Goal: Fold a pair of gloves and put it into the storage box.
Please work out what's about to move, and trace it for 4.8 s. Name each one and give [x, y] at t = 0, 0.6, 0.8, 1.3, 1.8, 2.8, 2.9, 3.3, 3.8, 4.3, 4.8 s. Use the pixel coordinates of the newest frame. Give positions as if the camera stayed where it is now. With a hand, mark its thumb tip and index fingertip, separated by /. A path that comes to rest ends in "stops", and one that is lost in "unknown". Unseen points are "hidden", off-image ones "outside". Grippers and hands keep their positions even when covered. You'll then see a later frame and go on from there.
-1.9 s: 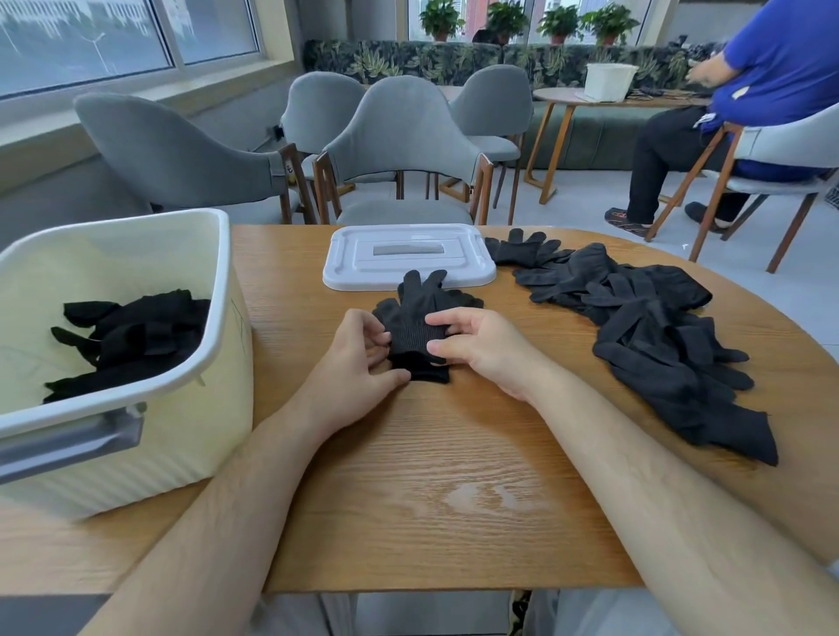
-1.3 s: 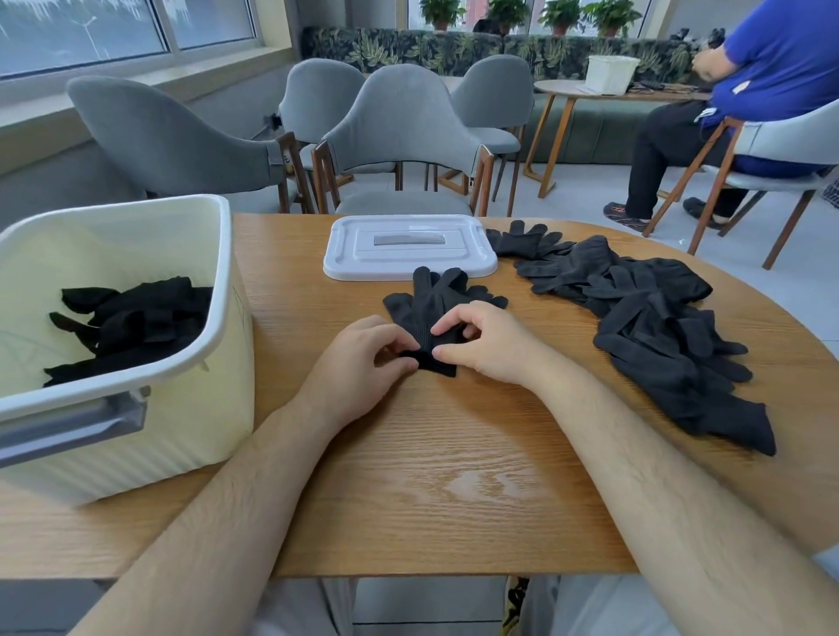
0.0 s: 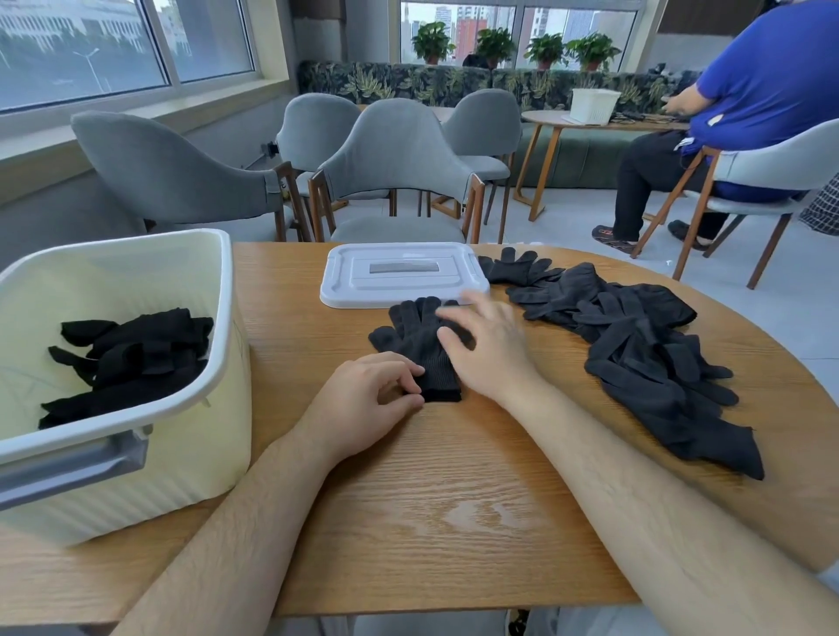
pair of black gloves: [425, 344] [421, 357] [417, 360] [420, 350] [430, 353] [420, 344] [420, 345] [413, 348] [413, 354] [418, 354] [409, 355]
left hand: [421, 399]/[415, 398] [418, 401]/[412, 403] [418, 401]/[412, 404] [420, 402]/[412, 405] [417, 367]/[420, 359] [418, 400]/[413, 368] [416, 400]/[410, 366] [406, 374]/[399, 377] [401, 361]/[393, 344] [408, 382]/[408, 359] [409, 391]/[399, 366]
right hand: [443, 327]/[438, 307] [397, 322]/[413, 330] [405, 321]/[403, 332] [417, 308]/[424, 317] [426, 303]/[465, 298] [430, 393]/[418, 360] [430, 396]/[420, 364] [429, 388]/[416, 362] [425, 352]/[431, 354] [439, 353]/[438, 351] [427, 379]/[419, 349]

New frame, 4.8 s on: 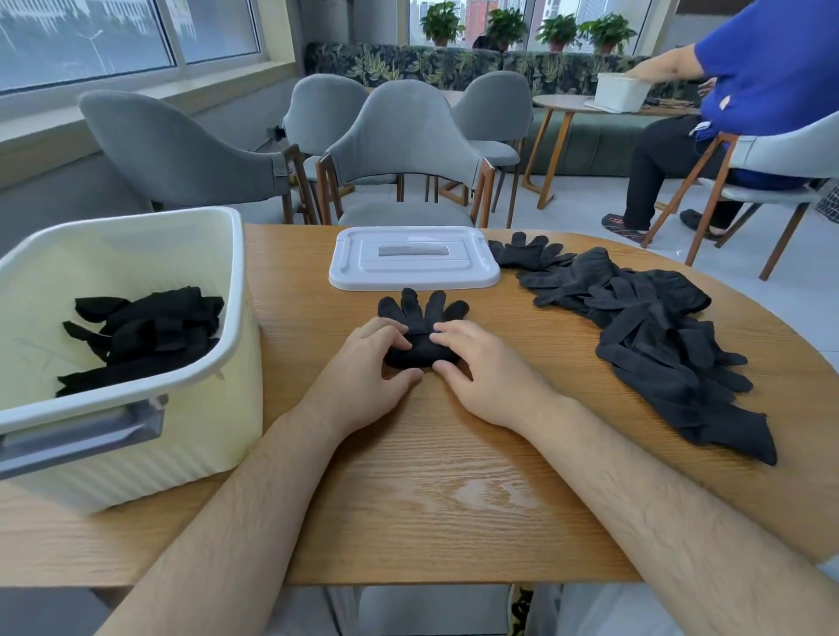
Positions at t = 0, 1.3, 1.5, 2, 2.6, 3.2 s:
pair of black gloves: [419, 336] [425, 346] [423, 348] [434, 336] [454, 317] [436, 308]
left hand: [419, 371]/[409, 347] [405, 334]/[412, 317] [404, 335]/[402, 336] [424, 348]/[417, 328] [444, 312]/[446, 375] [419, 288]/[417, 294]
right hand: [437, 360]/[429, 330] [445, 330]/[440, 329] [440, 324]/[444, 335] [463, 318]/[456, 363] [460, 315]/[449, 320] [457, 298]/[445, 302]

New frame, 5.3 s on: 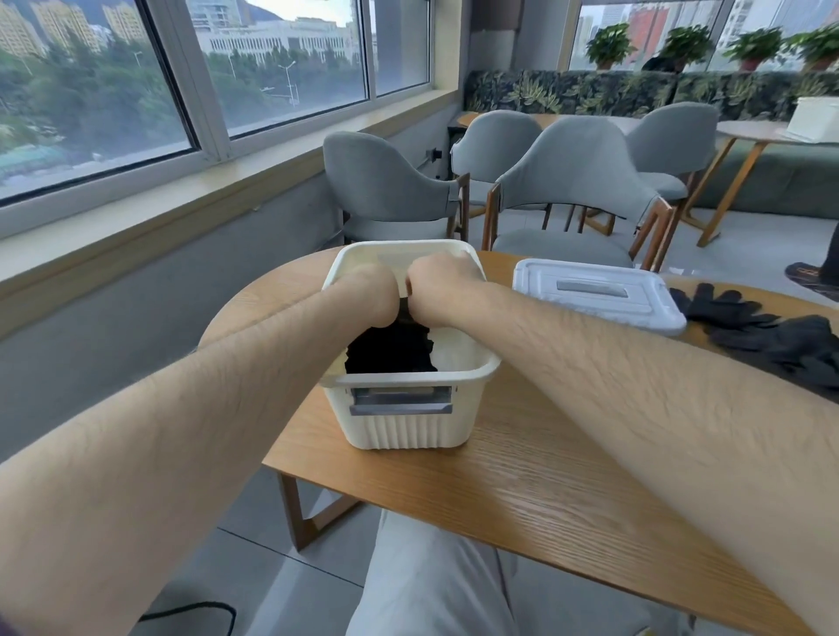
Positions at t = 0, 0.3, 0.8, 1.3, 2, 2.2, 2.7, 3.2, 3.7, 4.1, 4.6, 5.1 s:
black knit glove: [787, 338] [787, 338] [787, 338] [787, 338] [641, 367] [649, 366] [630, 380] [611, 383] [610, 375] [610, 365] [628, 374] [628, 368]
left hand: [380, 303]/[381, 309] [480, 231]/[478, 256] [655, 349]/[647, 372] [657, 367]/[646, 384] [645, 361]/[655, 351] [619, 357]/[638, 352] [625, 367]/[614, 366] [604, 355]/[590, 339] [597, 367]/[579, 358] [608, 384]/[609, 381] [632, 384]/[624, 351] [626, 395]/[618, 381]
right hand: [423, 295]/[423, 299] [525, 247]/[533, 275] [713, 363]/[725, 399] [715, 368]/[724, 365] [679, 357]/[662, 331] [703, 362]/[715, 337] [650, 379]/[670, 397] [633, 381]/[618, 362] [624, 388]/[631, 396] [668, 369]/[666, 346] [632, 382]/[620, 359] [631, 379]/[626, 358]

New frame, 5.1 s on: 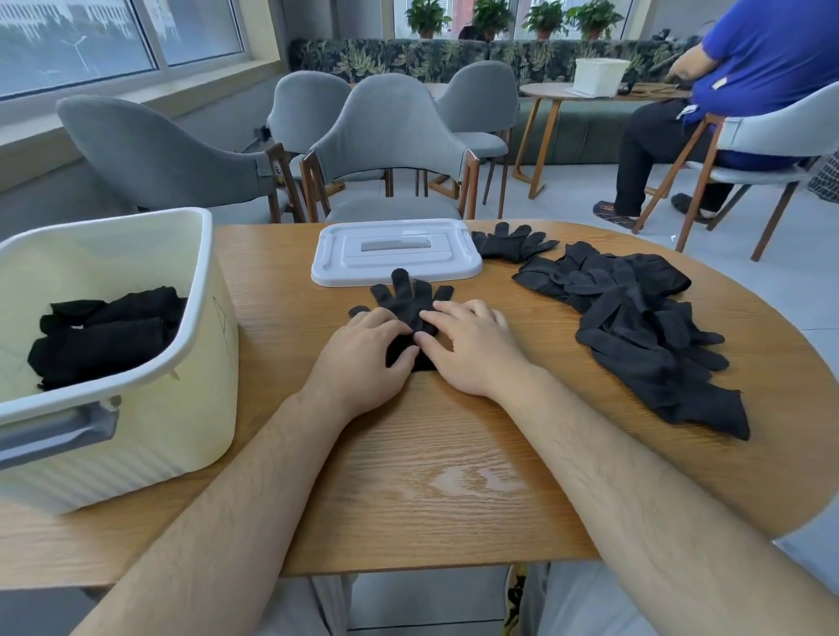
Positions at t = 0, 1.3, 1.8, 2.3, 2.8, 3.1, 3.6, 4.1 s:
black knit glove: [409, 317] [405, 365] stops
black knit glove: [551, 275] [487, 269] [410, 301] [408, 316] [414, 318] [413, 320] [414, 318] [420, 322]
left hand: [414, 347]/[411, 333] [415, 336]/[418, 335] [402, 296]/[390, 280] [392, 310]/[365, 274] [398, 317]/[393, 313] [397, 318]/[394, 311] [397, 327]/[378, 293] [425, 355]/[406, 353]
right hand: [419, 328]/[420, 308] [493, 260]/[496, 261] [422, 320]/[413, 311] [409, 337]/[420, 327] [421, 336]/[432, 313] [419, 340]/[433, 314] [419, 346]/[441, 283] [425, 331]/[425, 283]

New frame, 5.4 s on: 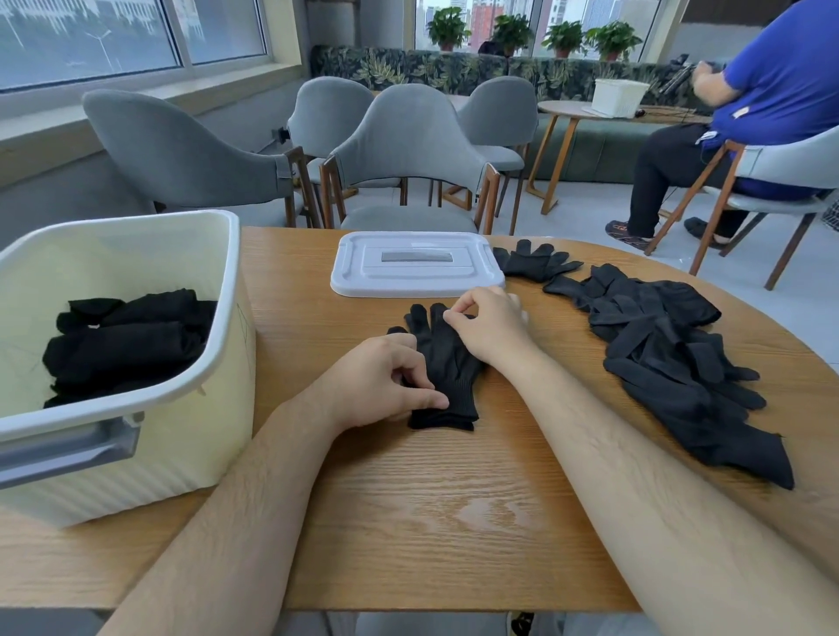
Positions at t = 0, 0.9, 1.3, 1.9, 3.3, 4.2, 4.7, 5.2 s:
black knit glove: [444, 363] [453, 361] [453, 361] [453, 361] [421, 338] [427, 347] [425, 345] [425, 357]
left hand: [448, 402]/[427, 397] [458, 406]/[466, 369] [457, 403]/[464, 354] [450, 394]/[457, 345] [424, 387]/[425, 360] [412, 358]/[418, 353] [414, 370]/[417, 348] [415, 347]/[410, 336]
right hand: [442, 307]/[451, 311] [462, 317]/[468, 322] [490, 284]/[495, 295] [491, 291]/[499, 288] [431, 393]/[427, 367] [440, 351]/[442, 354] [446, 359]/[441, 357] [443, 349]/[437, 350]

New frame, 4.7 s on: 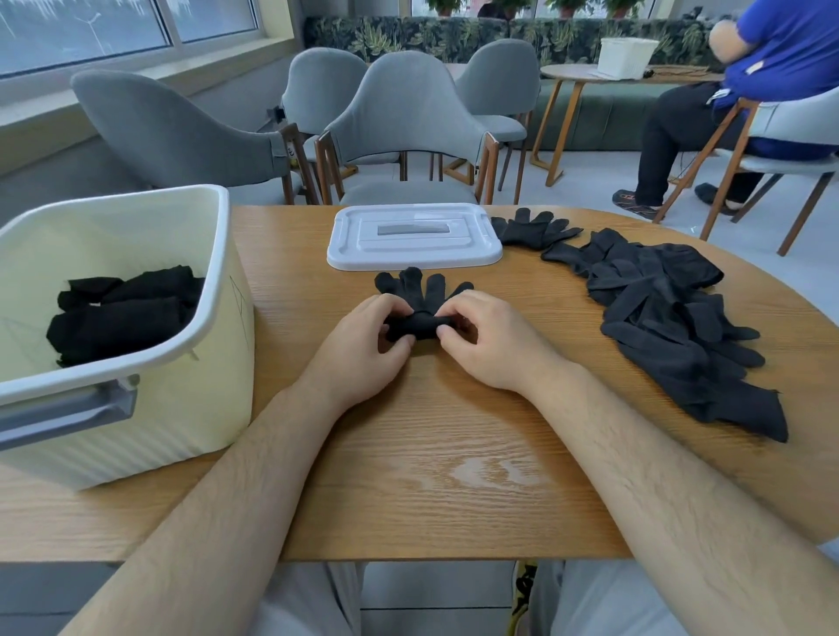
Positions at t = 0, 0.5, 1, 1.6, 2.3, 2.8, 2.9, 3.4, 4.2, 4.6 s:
black knit glove: [419, 312] [420, 325] [422, 321] [434, 323] [448, 301] [427, 287] [415, 265] [141, 225] [116, 316] [114, 315]
left hand: [409, 337]/[412, 316] [410, 315]/[404, 305] [406, 324]/[405, 307] [429, 339]/[420, 307] [438, 311]/[425, 297] [410, 255]/[417, 267] [405, 234]/[412, 247] [126, 206]/[119, 193] [72, 352]/[87, 332] [81, 346]/[108, 335]
right hand: [441, 326]/[436, 324] [438, 316]/[432, 318] [442, 321]/[435, 306] [463, 279]/[463, 300] [454, 289]/[449, 295] [443, 283]/[431, 283] [433, 265]/[422, 261] [165, 201]/[202, 230] [120, 343]/[160, 330] [122, 332]/[165, 301]

